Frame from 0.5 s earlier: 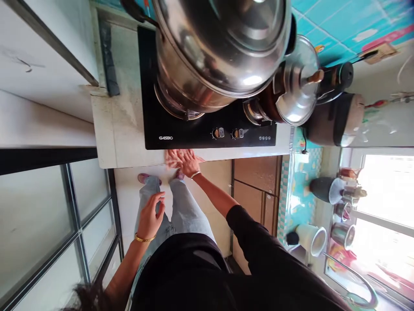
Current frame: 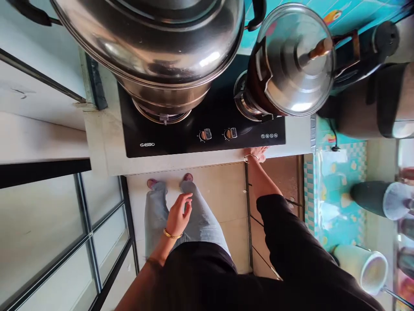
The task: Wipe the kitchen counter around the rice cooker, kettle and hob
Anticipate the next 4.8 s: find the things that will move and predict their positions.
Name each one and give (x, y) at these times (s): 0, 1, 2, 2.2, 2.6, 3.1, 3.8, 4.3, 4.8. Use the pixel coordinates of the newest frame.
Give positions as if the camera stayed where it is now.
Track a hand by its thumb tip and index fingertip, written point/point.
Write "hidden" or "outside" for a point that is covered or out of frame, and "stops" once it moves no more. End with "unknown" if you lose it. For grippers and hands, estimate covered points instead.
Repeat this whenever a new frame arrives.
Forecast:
pink cleaning cloth: (256, 154) (141, 120) (138, 67) (125, 68) (129, 123) (129, 132) (111, 143) (109, 158) (174, 195)
left hand: (190, 202)/(193, 196) (78, 186)/(87, 181) (97, 190)/(104, 186) (99, 189)/(106, 185) (94, 194)/(102, 190) (67, 194)/(79, 190) (66, 202)/(78, 196) (65, 205)/(77, 199) (71, 194)/(83, 191)
right hand: (253, 146)/(256, 145) (136, 116)/(150, 117) (125, 60)/(139, 56) (112, 70)/(113, 57) (117, 132)/(116, 119) (119, 140)/(124, 129) (106, 148)/(103, 137) (106, 176)/(100, 171) (177, 194)/(177, 191)

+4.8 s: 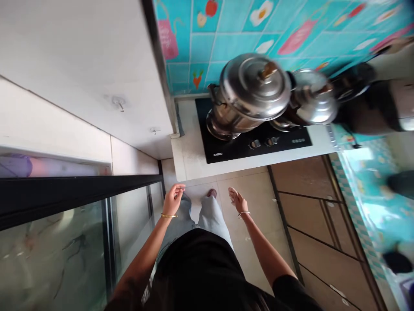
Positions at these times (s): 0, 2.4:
pink cleaning cloth: (233, 194) (369, 205)
left hand: (184, 188)/(185, 188) (381, 196)/(356, 192)
right hand: (236, 192)/(233, 192) (394, 216)/(371, 212)

